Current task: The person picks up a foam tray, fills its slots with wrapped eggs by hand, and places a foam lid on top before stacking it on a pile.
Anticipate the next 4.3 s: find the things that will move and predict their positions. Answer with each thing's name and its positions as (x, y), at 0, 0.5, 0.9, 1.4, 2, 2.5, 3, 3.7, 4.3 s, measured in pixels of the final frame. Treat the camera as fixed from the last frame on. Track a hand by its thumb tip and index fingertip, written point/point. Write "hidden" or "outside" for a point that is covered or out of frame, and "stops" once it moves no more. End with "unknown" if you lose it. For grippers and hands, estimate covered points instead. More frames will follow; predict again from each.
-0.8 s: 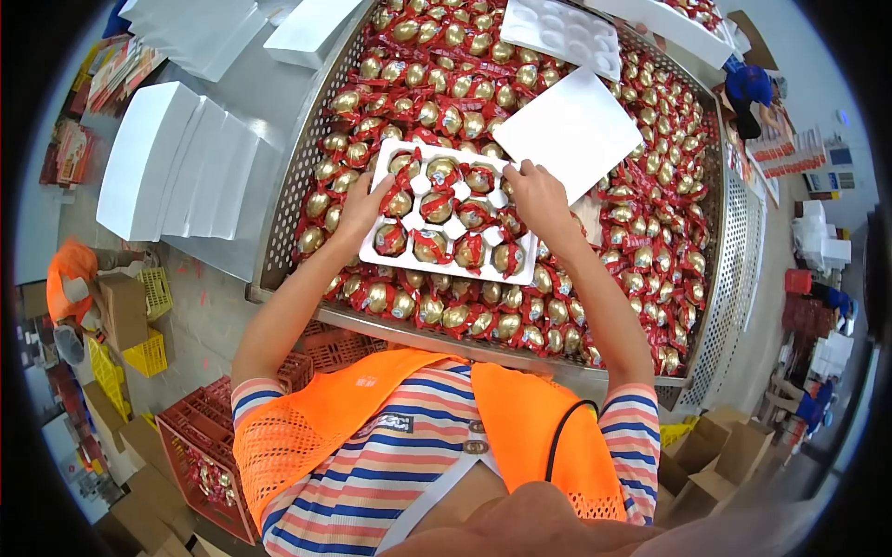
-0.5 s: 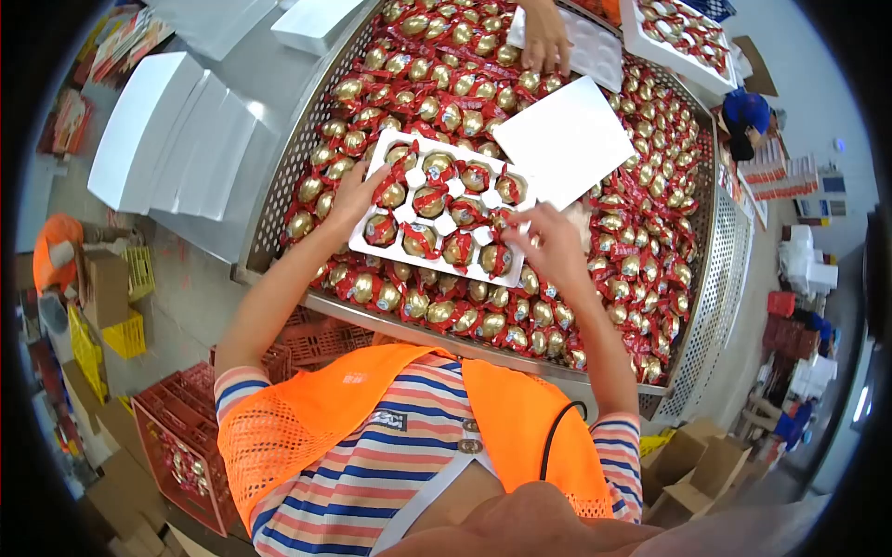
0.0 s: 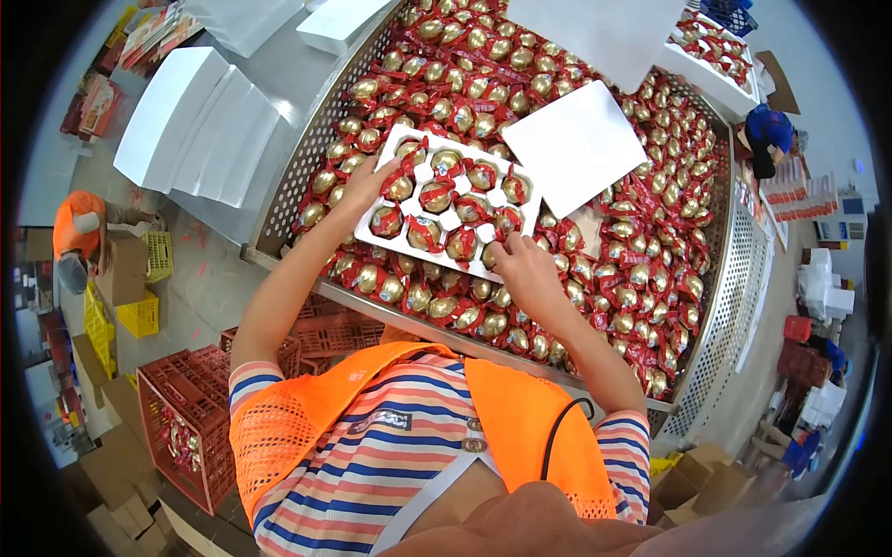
white foam tray of wrapped eggs: (449, 203) (463, 208) (367, 275) (352, 305) hidden hidden hidden (133, 161) (165, 118)
white foam lid: (574, 146) (574, 146) (574, 146) (580, 144) (351, 300) (350, 316) (351, 301) (117, 121) (140, 92)
left hand: (395, 162)/(387, 160) (406, 172)/(403, 161) (255, 308)/(269, 270) (270, 346)/(285, 320) (230, 362)/(267, 316) (254, 356)/(260, 316) (279, 377)/(272, 327) (92, 221)/(47, 231) (120, 173)/(103, 154)
right hand: (506, 266)/(502, 254) (541, 222)/(529, 224) (522, 228)/(499, 207) (550, 188)/(545, 144) (420, 276)/(429, 264) (435, 283)/(408, 266) (405, 266)/(414, 229) (204, 42)/(188, 8) (179, 34)/(193, 23)

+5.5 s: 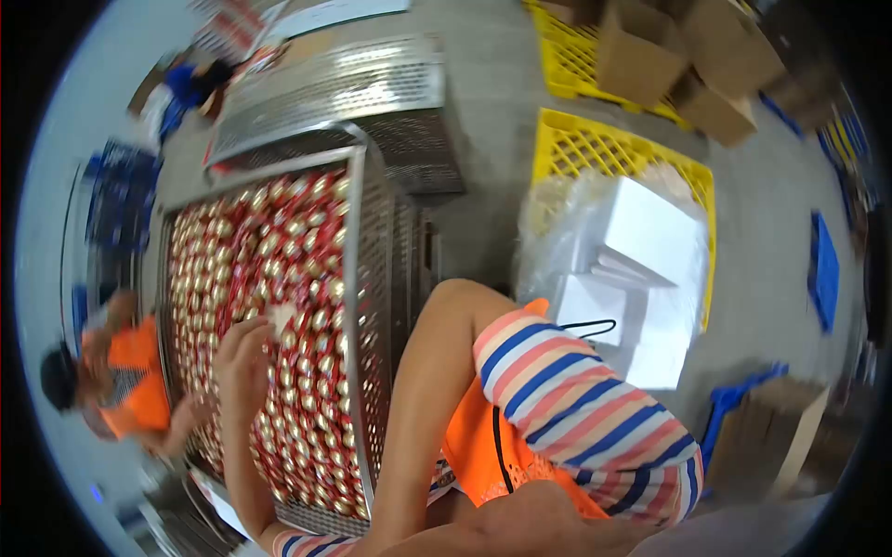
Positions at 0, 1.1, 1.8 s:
stack of white foam trays and lids: (649, 234) (637, 264) (579, 291)
left hand: (258, 348)/(265, 329) (584, 225)/(583, 239) (564, 225)/(564, 241)

